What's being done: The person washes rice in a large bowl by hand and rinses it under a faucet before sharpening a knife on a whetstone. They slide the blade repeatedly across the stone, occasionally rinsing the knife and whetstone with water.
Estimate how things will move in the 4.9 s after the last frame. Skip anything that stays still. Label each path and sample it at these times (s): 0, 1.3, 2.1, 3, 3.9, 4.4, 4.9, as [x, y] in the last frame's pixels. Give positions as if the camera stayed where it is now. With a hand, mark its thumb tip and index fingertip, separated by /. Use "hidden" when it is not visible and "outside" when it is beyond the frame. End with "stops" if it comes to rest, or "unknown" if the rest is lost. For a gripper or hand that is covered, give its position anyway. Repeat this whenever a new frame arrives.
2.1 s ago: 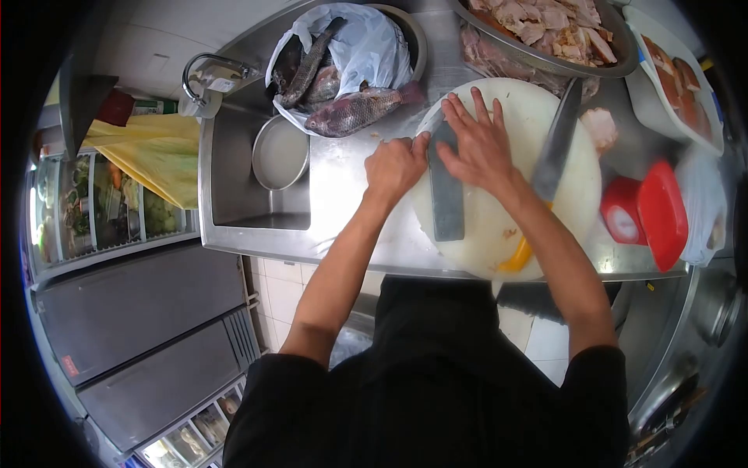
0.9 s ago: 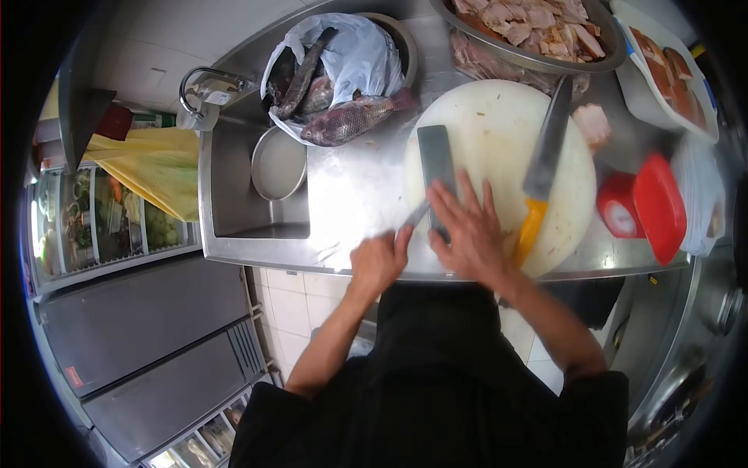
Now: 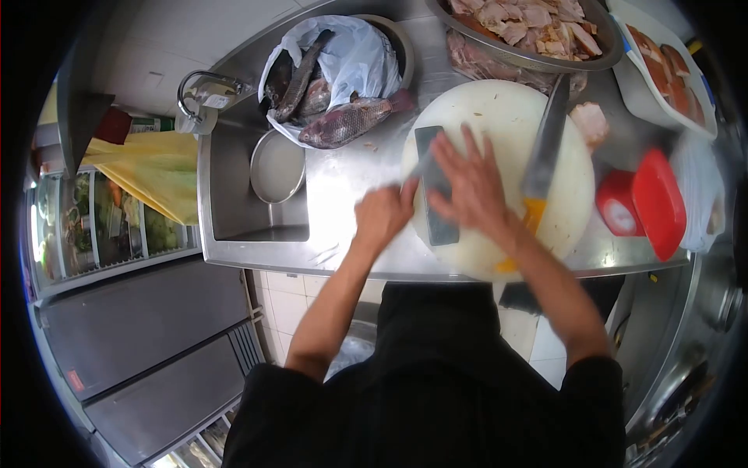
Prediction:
small all-steel knife: [411, 179] [407, 200] [406, 134] [407, 171] [414, 158] [396, 211] [400, 201]
left hand: [415, 181]/[398, 204] [410, 205]/[395, 228] [405, 138]/[391, 162] [408, 175]/[396, 190] [414, 161]/[406, 180] [396, 208]/[387, 229] [400, 205]/[390, 228]
right hand: [436, 193]/[440, 145] [438, 214]/[440, 168] [436, 136]/[435, 102] [424, 175]/[443, 138] [424, 167]/[455, 132] [406, 222]/[434, 181] [412, 215]/[439, 172]

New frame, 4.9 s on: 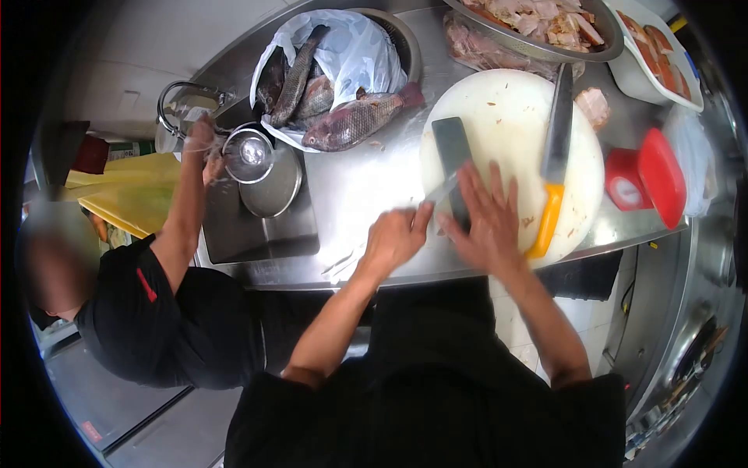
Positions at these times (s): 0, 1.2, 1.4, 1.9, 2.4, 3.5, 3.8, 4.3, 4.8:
small all-steel knife: [429, 200] [428, 181] [439, 144] [441, 138] [444, 139] [442, 140] [427, 223] [428, 221] [427, 216]
left hand: [429, 204]/[417, 230] [428, 186]/[414, 213] [437, 147]/[423, 177] [441, 139]/[424, 172] [445, 138]/[428, 170] [440, 148]/[423, 180] [425, 224]/[414, 250] [425, 217]/[415, 243] [424, 218]/[415, 243]
right hand: [445, 213]/[468, 167] [445, 196]/[464, 151] [452, 162]/[471, 119] [456, 150]/[474, 109] [459, 150]/[478, 111] [457, 155]/[473, 115] [449, 237]/[464, 192] stops

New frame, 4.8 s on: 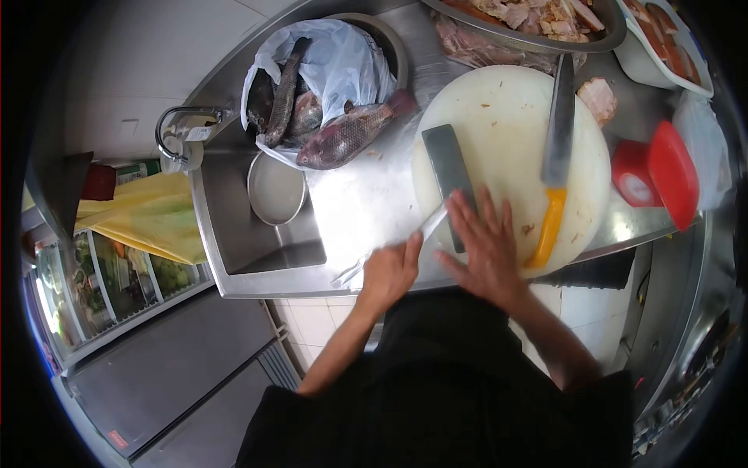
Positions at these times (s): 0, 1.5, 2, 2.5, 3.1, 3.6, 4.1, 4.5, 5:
small all-steel knife: [421, 232] [420, 215] [416, 160] [410, 217] [415, 221] [348, 221] [357, 210] stops
small all-steel knife: [356, 268] [356, 268] [356, 268] [356, 268] [356, 268] [356, 268] [359, 269] [369, 263] [415, 213]
left hand: [418, 233]/[413, 256] [417, 217]/[411, 241] [413, 168]/[402, 196] [398, 247]/[396, 261] [406, 250]/[396, 264] [351, 232]/[343, 235] [358, 280]/[351, 271] [368, 263]/[378, 272] [418, 209]/[419, 233]
right hand: [440, 251]/[454, 202] [438, 230]/[452, 181] [463, 140]/[475, 101] [424, 189]/[433, 187] [424, 201]/[431, 200] [420, 242]/[427, 237] [456, 241]/[463, 235] [453, 228]/[459, 216] [451, 213]/[452, 168]

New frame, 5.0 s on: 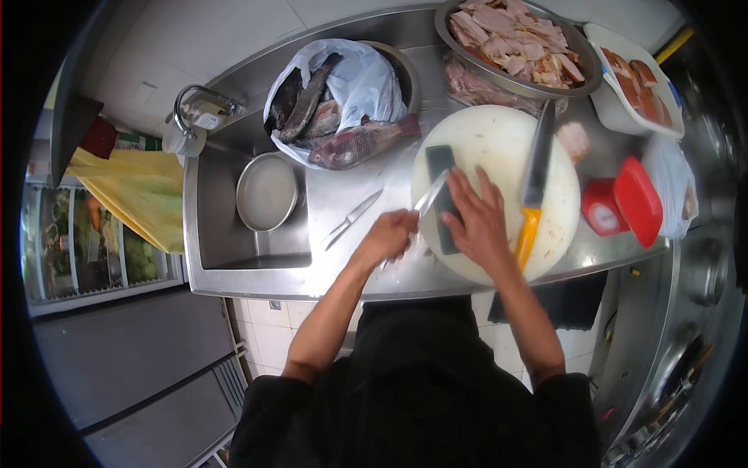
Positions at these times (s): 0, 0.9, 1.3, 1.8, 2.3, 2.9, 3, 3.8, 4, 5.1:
small all-steel knife: [416, 211] [424, 214] [424, 214] [422, 227] [421, 229] [422, 204] [428, 164] [425, 202] [426, 163] [350, 223]
left hand: [417, 211]/[414, 235] [421, 224]/[405, 244] [419, 223]/[402, 243] [417, 236]/[400, 256] [418, 238]/[400, 260] [420, 214]/[401, 234] [424, 171]/[408, 190] [423, 210]/[403, 229] [427, 167]/[407, 184] [352, 231]/[352, 254]
right hand: [446, 215]/[452, 176] [431, 236]/[450, 184] [433, 228]/[452, 182] [433, 243]/[450, 196] [429, 245]/[449, 196] [431, 221]/[452, 177] [433, 180]/[454, 140] [434, 212]/[454, 173] [439, 162]/[456, 133] [420, 201]/[438, 161]

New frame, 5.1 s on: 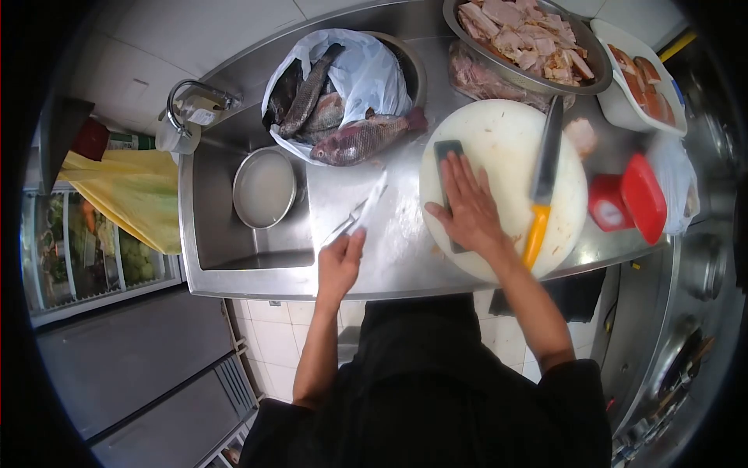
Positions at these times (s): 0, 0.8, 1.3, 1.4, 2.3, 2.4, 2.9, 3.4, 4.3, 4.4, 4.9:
small all-steel knife: [359, 223] [430, 210] [434, 212] [434, 198] [430, 216] [431, 183] [434, 164] [432, 174] [428, 199] [434, 158] [434, 158]
left hand: [359, 231]/[359, 255] [431, 214]/[411, 240] [436, 215]/[415, 236] [435, 204]/[415, 224] [432, 221]/[413, 242] [435, 187]/[414, 207] [438, 164]/[417, 188] [433, 178]/[416, 201] [429, 205]/[410, 228] [434, 162]/[417, 183] [434, 162]/[417, 183]
right hand: [431, 199]/[449, 157] [458, 216]/[463, 170] [450, 237]/[460, 182] [449, 221]/[461, 168] [440, 243]/[455, 185] [442, 212]/[457, 153] [448, 177]/[460, 128] [445, 185]/[459, 140] [445, 208]/[459, 164] [445, 162]/[463, 125] [444, 162]/[462, 124]

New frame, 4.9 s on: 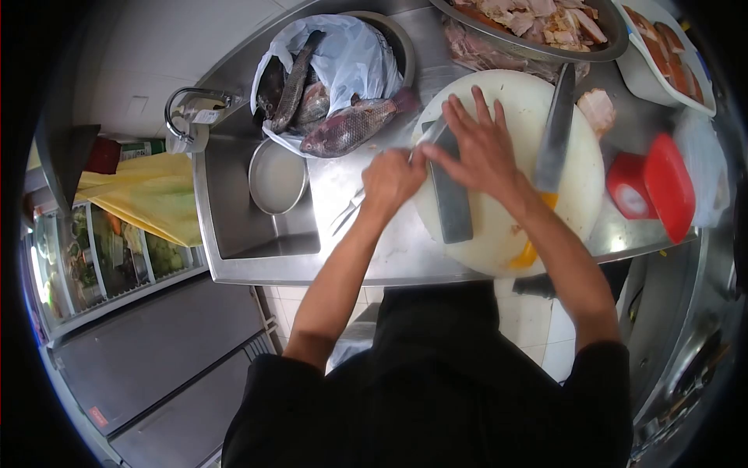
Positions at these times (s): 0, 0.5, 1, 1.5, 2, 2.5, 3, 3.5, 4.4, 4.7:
small all-steel knife: [421, 143] [420, 142] [422, 152] [419, 163] [420, 171] [420, 176] [418, 178] [420, 184] [418, 229] [419, 138]
left hand: [422, 147]/[409, 170] [426, 144]/[407, 168] [424, 152]/[410, 174] [424, 167]/[409, 188] [422, 177]/[405, 199] [421, 182]/[404, 206] [421, 184]/[406, 205] [420, 192]/[404, 212] [419, 236]/[403, 256] [421, 150]/[405, 172]
right hand: [430, 148]/[450, 103] [436, 149]/[450, 106] [434, 153]/[453, 109] [434, 165]/[451, 120] [434, 178]/[450, 133] [434, 183]/[448, 140] [430, 180]/[449, 138] [433, 190]/[449, 147] [434, 227]/[445, 184] [428, 140]/[446, 99]

